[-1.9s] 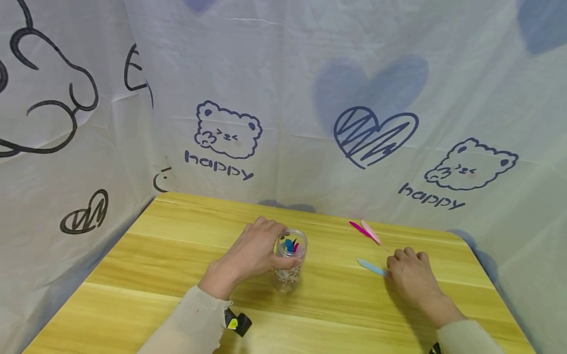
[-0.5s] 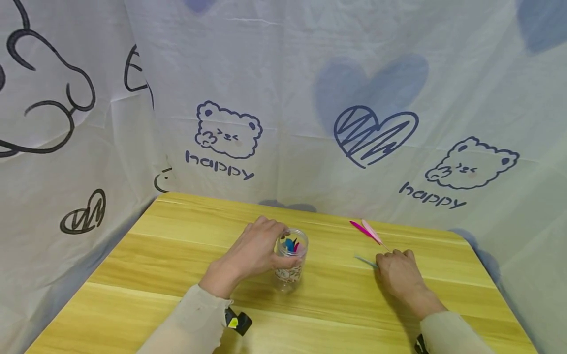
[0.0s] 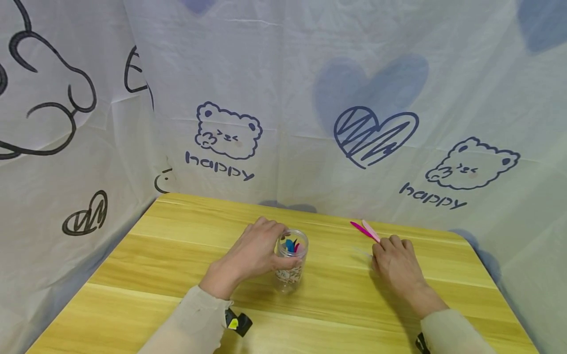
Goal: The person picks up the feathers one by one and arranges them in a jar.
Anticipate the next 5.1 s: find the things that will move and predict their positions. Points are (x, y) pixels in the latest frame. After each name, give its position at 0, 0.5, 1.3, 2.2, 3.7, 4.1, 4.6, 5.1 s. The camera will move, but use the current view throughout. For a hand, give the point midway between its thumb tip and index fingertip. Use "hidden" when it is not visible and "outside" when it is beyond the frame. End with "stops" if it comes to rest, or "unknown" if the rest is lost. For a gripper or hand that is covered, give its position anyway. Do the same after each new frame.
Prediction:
light blue feather: (364, 256) (357, 243) (325, 225) (287, 220) (296, 247) stops
right hand: (370, 252) (366, 243) (333, 228) (292, 226) (297, 235) (312, 231) (333, 233) (361, 232)

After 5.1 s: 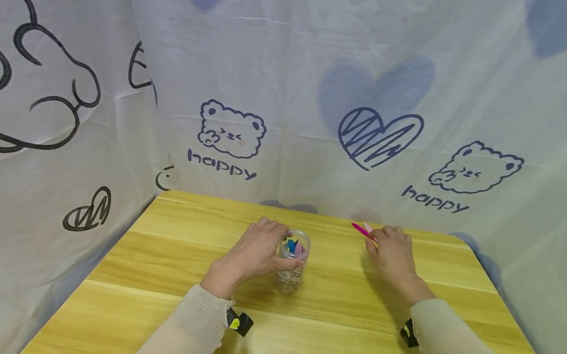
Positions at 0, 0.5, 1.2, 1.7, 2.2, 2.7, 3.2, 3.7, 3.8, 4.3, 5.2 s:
pale pink feather: (369, 228) (369, 228) (373, 233) (368, 247) (369, 263) (367, 263) (363, 263) (365, 258) (366, 257) (365, 250) (333, 225)
magenta feather: (363, 231) (363, 231) (363, 231) (360, 245) (358, 260) stops
right hand: (363, 235) (378, 237) (373, 245) (372, 256) (374, 268) (367, 264) (365, 267) (368, 261) (369, 261) (365, 253) (329, 230)

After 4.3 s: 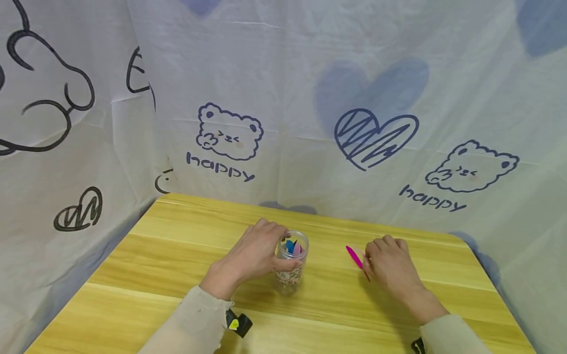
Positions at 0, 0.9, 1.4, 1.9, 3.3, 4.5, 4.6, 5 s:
pale pink feather: (359, 251) (322, 229) (300, 218) (293, 224) hidden hidden hidden hidden
right hand: (363, 252) (326, 230) (302, 223) (295, 229) (323, 232) (358, 246) stops

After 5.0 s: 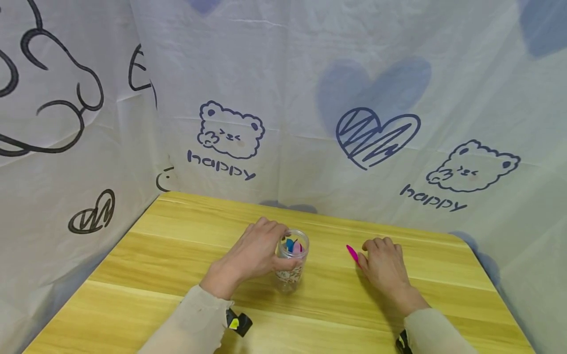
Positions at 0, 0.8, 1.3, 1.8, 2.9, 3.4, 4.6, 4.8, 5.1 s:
magenta feather: (353, 255) (353, 254) (351, 256) (351, 239) (298, 222) (293, 228) (296, 239) stops
right hand: (357, 247) (355, 258) (358, 257) (351, 240) (302, 223) (294, 231) stops

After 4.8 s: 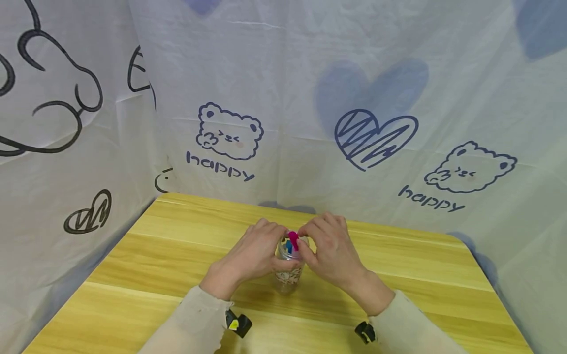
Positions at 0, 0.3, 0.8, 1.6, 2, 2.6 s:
magenta feather: (294, 239) (292, 238) (291, 240) (292, 250) (292, 251) hidden

